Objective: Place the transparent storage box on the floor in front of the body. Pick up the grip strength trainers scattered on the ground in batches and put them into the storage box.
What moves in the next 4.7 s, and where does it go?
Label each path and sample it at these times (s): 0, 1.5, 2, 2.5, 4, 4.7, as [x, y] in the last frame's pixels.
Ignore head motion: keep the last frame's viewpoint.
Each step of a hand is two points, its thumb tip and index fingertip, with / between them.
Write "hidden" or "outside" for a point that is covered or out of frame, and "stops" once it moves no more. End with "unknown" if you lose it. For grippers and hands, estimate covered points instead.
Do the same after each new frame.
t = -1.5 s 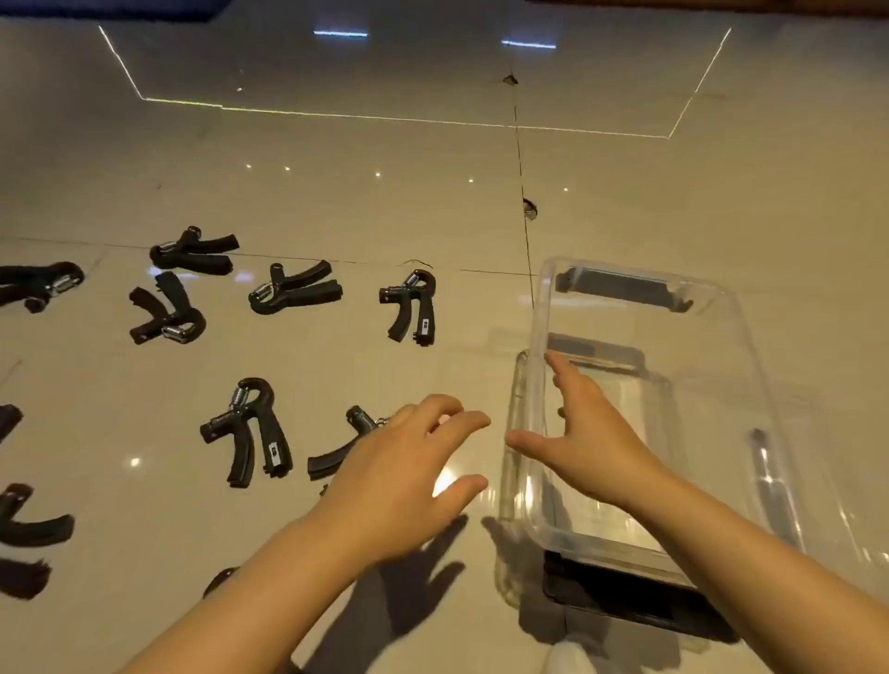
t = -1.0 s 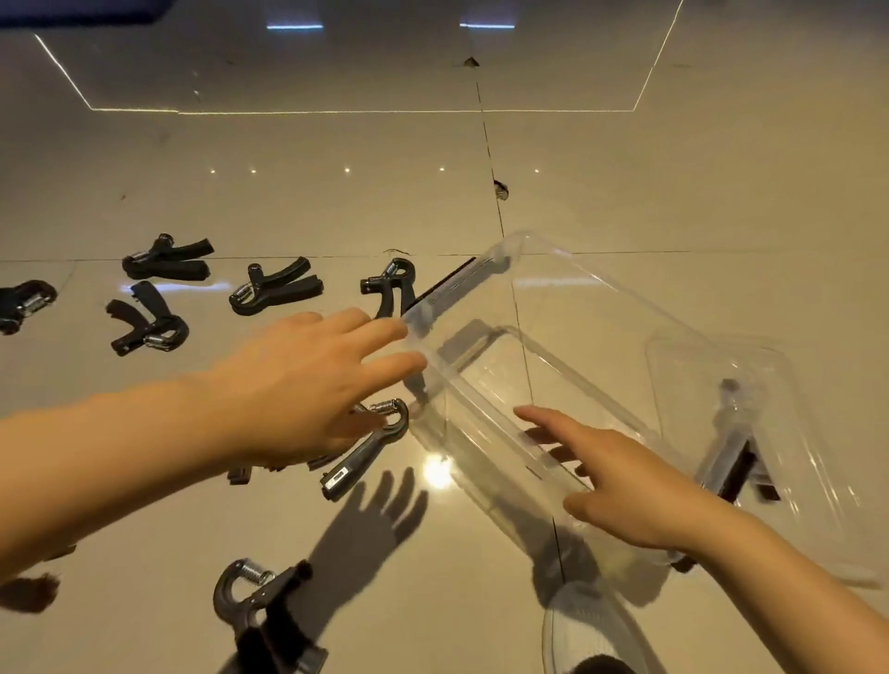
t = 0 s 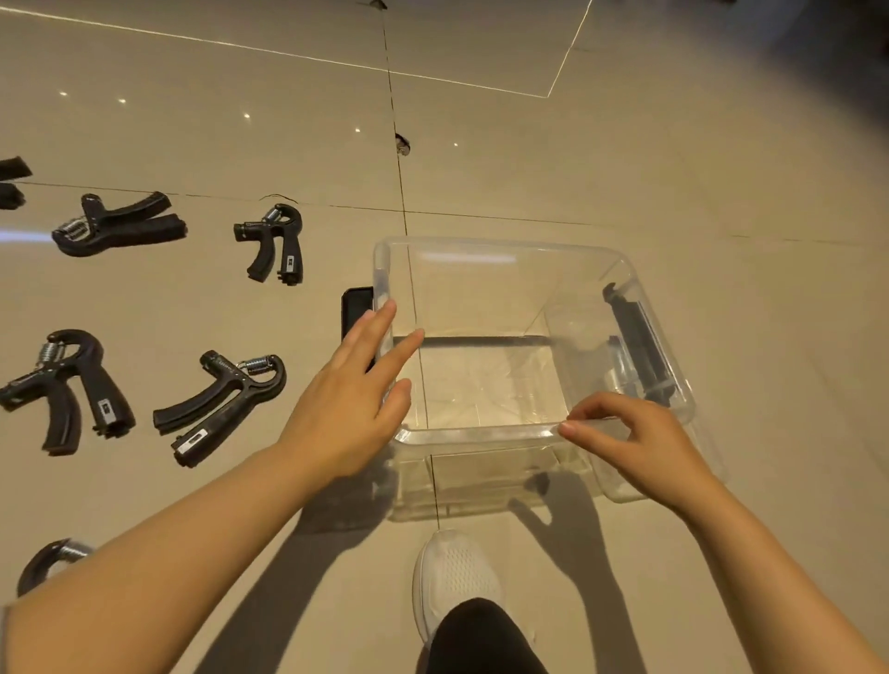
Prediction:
transparent storage box with black latches: [514, 361] [504, 382] stops
black grip strength trainer: [226, 403] [216, 399] [234, 459] [222, 452] [548, 365] [546, 373]
black grip strength trainer: [58, 570] [24, 622] [85, 606] [52, 534] [513, 296] [517, 312]
left hand: [407, 379]/[422, 322] [126, 571]/[68, 515] [148, 619]/[85, 531] [117, 546]/[47, 471] [469, 365]/[482, 329] [478, 373]/[481, 353]
right hand: [558, 428]/[565, 428] [183, 508]/[160, 424] [217, 559]/[241, 479] [217, 514]/[216, 418] [542, 390]/[532, 342] [537, 379]/[540, 355]

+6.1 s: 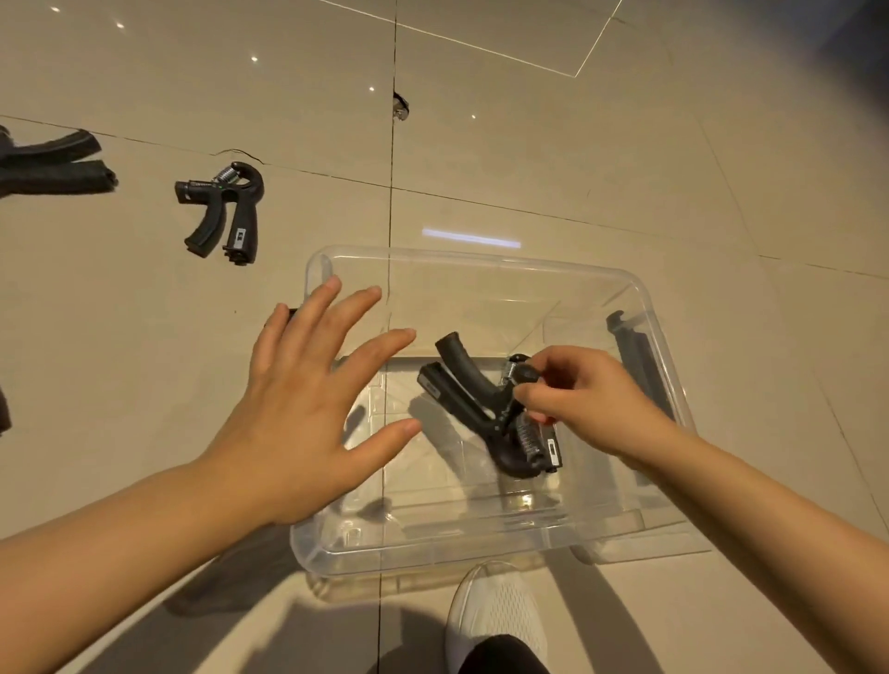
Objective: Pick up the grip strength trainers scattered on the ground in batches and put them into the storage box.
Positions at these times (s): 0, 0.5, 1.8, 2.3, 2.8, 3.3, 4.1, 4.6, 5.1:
black grip strength trainer: [539, 424] [539, 424] [524, 433] [524, 404] [524, 404] [527, 427] [514, 432] stops
black grip strength trainer: [486, 410] [444, 430] [443, 434] [450, 419] stops
left hand: [415, 419]/[413, 337] [409, 414]/[412, 348] [391, 405]/[397, 345] [389, 403]/[396, 348] [388, 400]/[395, 350] [390, 399]/[398, 358] [242, 388]/[279, 358] outside outside
right hand: [514, 388]/[516, 390] [488, 430]/[489, 405] [513, 427]/[496, 380] [445, 468]/[417, 397] [448, 468]/[426, 389] [525, 458]/[510, 374] [431, 355]/[434, 324] outside outside

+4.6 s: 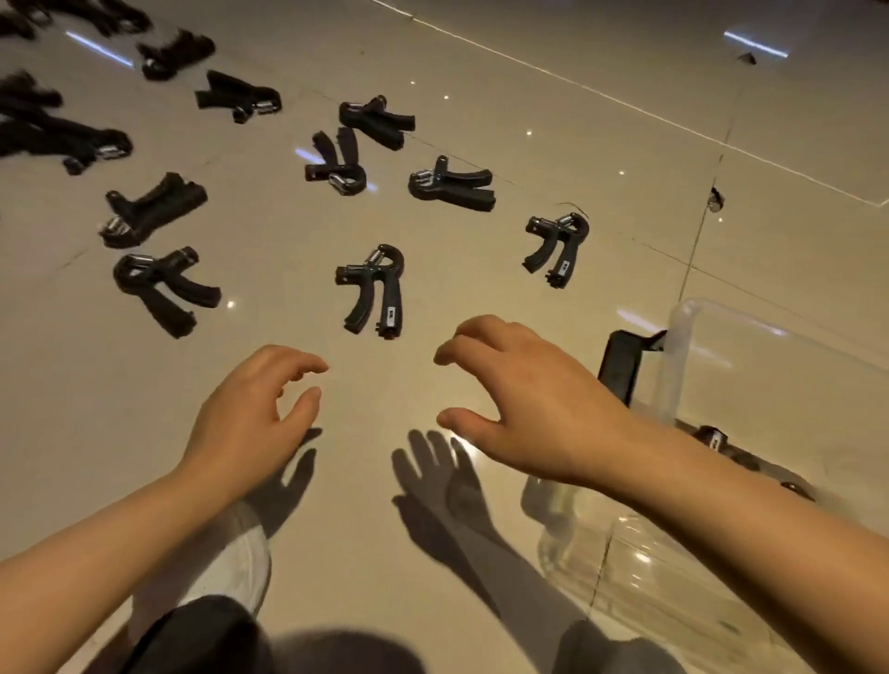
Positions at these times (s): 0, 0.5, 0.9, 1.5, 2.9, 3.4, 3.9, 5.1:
black grip strength trainer: [374, 288] [363, 271] [373, 278] [447, 396] [608, 323] outside outside [700, 438]
black grip strength trainer: [167, 286] [167, 286] [178, 279] [328, 353] [519, 219] [666, 325] [646, 398] [623, 393]
left hand: [317, 386]/[328, 364] [179, 346]/[159, 307] [242, 330]/[230, 301] [354, 463]/[364, 406] [570, 290]/[569, 123] [739, 389]/[801, 248] [725, 486]/[749, 436] [710, 478]/[721, 429]
right hand: [430, 406]/[424, 344] [334, 325]/[343, 290] [344, 335]/[356, 291] [416, 478]/[430, 414] [560, 374]/[639, 232] outside [870, 456]/outside [653, 458]/[701, 418]

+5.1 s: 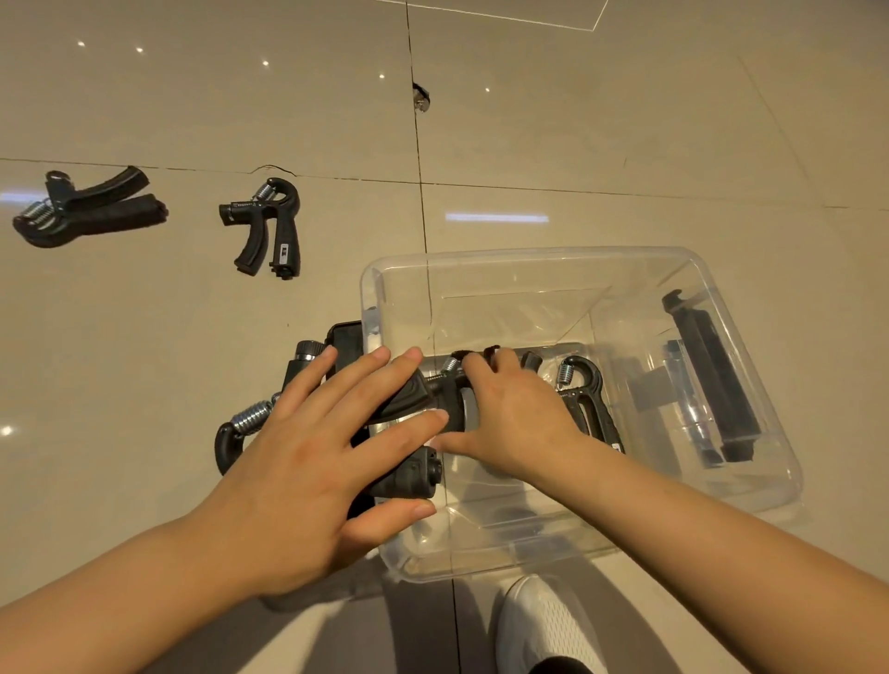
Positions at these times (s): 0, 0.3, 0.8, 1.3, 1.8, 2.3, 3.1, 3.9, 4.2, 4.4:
black grip strength trainer: [456, 396] [456, 416] [456, 427] stops
black grip strength trainer: [333, 424] [332, 423] [331, 421] [332, 421] [340, 416] [559, 391] [607, 391] [596, 410] stops
left hand: [432, 489]/[439, 409] [428, 486]/[436, 411] [431, 486]/[437, 411] [430, 490]/[439, 412] [444, 486]/[476, 457] [609, 509]/[641, 499] [458, 453]/[467, 377] [452, 446]/[464, 381] [450, 445]/[462, 384] [447, 442]/[457, 385]
right hand: [428, 439]/[461, 363] [466, 412]/[468, 361] [463, 420]/[426, 386] [468, 419]/[424, 380] [520, 362]/[493, 331] [584, 382]/[528, 314] [579, 392]/[562, 341] [583, 423]/[566, 377] [568, 421]/[549, 375] [559, 413]/[551, 380]

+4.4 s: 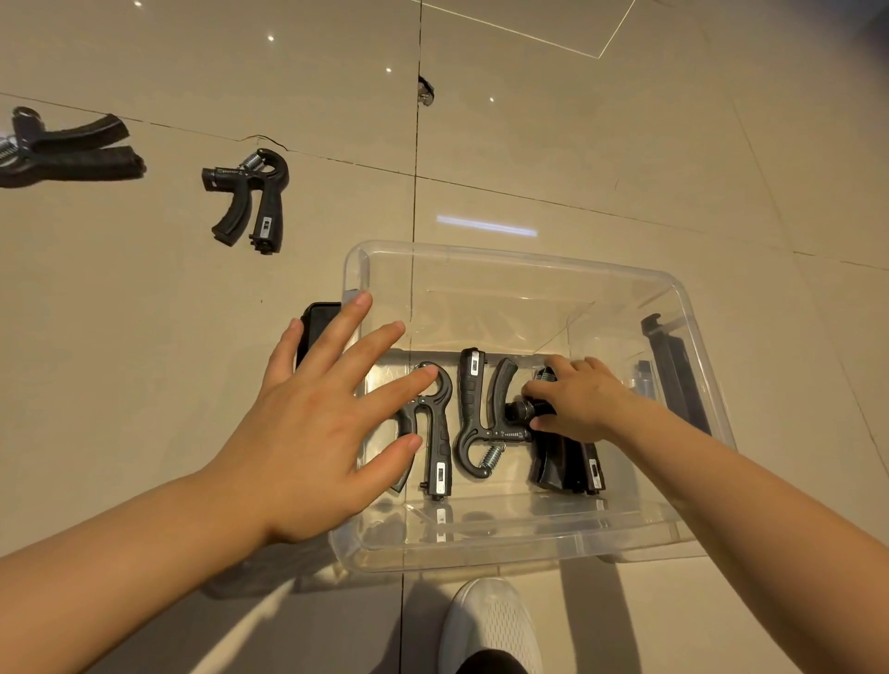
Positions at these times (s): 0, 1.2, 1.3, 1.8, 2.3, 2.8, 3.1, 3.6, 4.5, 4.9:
black grip strength trainer: [567, 424] [584, 476] [584, 476] [584, 476] [584, 476] hidden hidden hidden hidden hidden

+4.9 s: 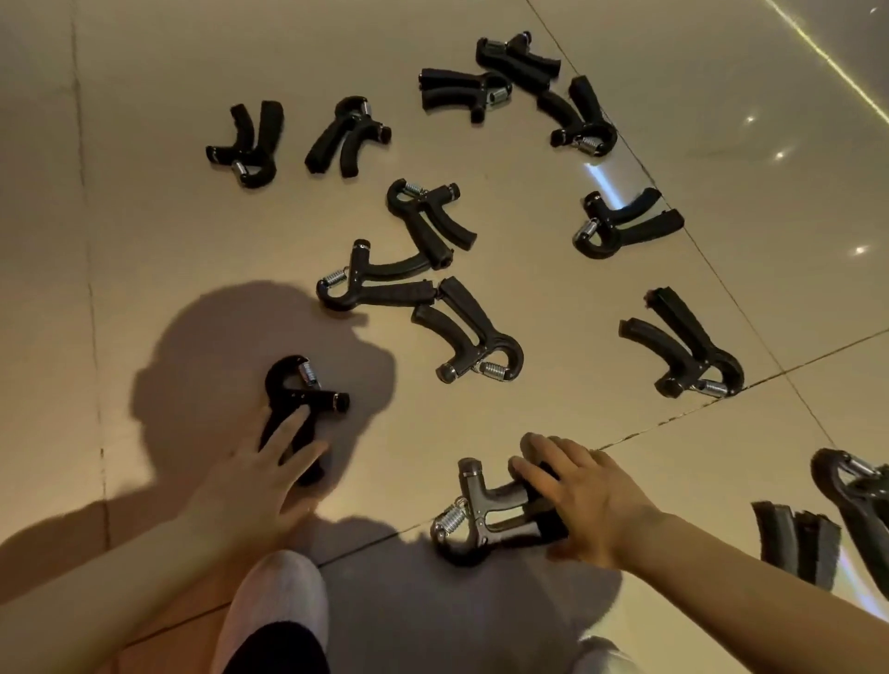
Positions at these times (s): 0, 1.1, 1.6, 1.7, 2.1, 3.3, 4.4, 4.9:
black grip strength trainer: [496, 511] [529, 485] [588, 429] [587, 425] [550, 433] [568, 437] [595, 464] outside
black grip strength trainer: [300, 410] hidden hidden hidden [420, 434] [430, 443] [445, 426] [548, 575]
right hand: [536, 549]/[502, 448] [570, 550]/[552, 448] [569, 466]/[616, 403] [568, 447]/[611, 407] [571, 438]/[570, 412] [545, 455]/[552, 437] [564, 491]/[571, 446] outside/[782, 652]

